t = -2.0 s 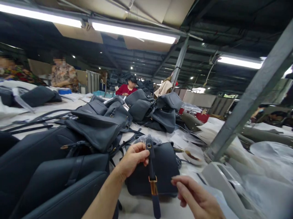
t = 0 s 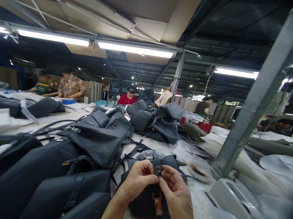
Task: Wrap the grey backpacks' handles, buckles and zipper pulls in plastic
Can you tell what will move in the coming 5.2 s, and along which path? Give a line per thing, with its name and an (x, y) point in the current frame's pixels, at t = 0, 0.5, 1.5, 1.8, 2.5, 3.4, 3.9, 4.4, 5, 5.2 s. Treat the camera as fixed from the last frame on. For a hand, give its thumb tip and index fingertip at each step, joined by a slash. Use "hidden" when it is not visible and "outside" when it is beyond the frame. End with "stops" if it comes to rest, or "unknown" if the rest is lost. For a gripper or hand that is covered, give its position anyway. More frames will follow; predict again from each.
dark grey backpack with gold buckle and hanging tag: (155, 189) (153, 189) (154, 170) (154, 171) (155, 174) (157, 187) (158, 186) (158, 192) (160, 186) (160, 184)
left hand: (160, 182)/(152, 177) (158, 178)/(154, 175) (154, 167)/(160, 170) unknown
right hand: (159, 176)/(163, 168) (158, 176)/(158, 168) (158, 168)/(163, 168) unknown

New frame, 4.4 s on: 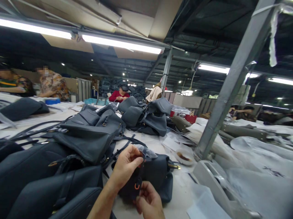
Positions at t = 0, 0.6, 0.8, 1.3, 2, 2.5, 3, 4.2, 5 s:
dark grey backpack with gold buckle and hanging tag: (146, 178) (147, 172) (147, 171) (145, 171) (145, 169) (146, 172) (143, 172) stops
translucent white plastic sheet: (206, 209) (206, 209) (206, 209) (206, 209) (206, 209) (206, 209) (206, 209) outside outside
left hand: (142, 159)/(138, 157) (144, 153)/(143, 158) (147, 155)/(144, 160) (146, 156)/(143, 162) (146, 155)/(143, 161) (146, 157)/(144, 162) (145, 157)/(143, 161) (145, 157)/(143, 161) (144, 156)/(141, 160)
right hand: (132, 201)/(135, 192) (171, 209)/(168, 207) outside (186, 164)/(185, 161) (197, 184)/(194, 181) outside outside outside/(200, 216) (217, 216)/(215, 218)

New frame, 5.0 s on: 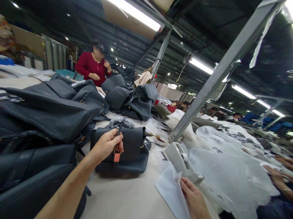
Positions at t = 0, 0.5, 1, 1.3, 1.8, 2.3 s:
dark grey backpack with gold buckle and hanging tag: (122, 151) (118, 153) (112, 153) (112, 152) (115, 154) (108, 149)
translucent white plastic sheet: (173, 190) (153, 162) (130, 155) (129, 155) (108, 163) (102, 150)
left hand: (126, 136)/(122, 139) (125, 138)/(121, 144) (124, 138)/(126, 144) (122, 136)/(125, 143) (120, 143)/(123, 154) (113, 136)/(108, 144)
right hand: (177, 180)/(174, 181) (147, 168)/(139, 165) (147, 153)/(152, 139) (141, 151)/(141, 147) (118, 150)/(125, 153) (120, 142)/(119, 135)

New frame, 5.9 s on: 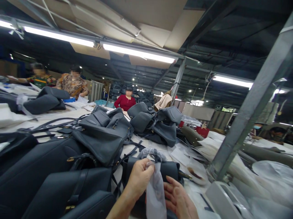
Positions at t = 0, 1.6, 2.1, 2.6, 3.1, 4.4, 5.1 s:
dark grey backpack with gold buckle and hanging tag: (151, 189) (151, 193) (151, 192) (150, 188) (151, 190) (151, 184) (157, 184)
translucent white plastic sheet: (156, 192) (162, 193) (165, 193) (159, 180) (163, 188) (158, 187) (156, 185)
left hand: (157, 165)/(151, 172) (163, 169)/(157, 171) (162, 170)/(156, 176) (162, 169)/(157, 177) (162, 170)/(156, 170) (163, 168)/(158, 169) (162, 165)/(157, 167)

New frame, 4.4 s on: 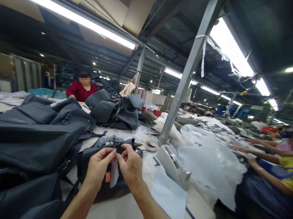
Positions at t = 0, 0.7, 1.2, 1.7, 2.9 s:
translucent white plastic sheet: (114, 170) (111, 169) (112, 169) (110, 153) (112, 155)
small piece of clear tape: hidden hidden (193, 182) hidden (115, 151)
left hand: (118, 152)/(115, 154) (117, 149)/(114, 153) (117, 149)/(114, 153) (113, 152)/(114, 154) (112, 154)/(116, 157)

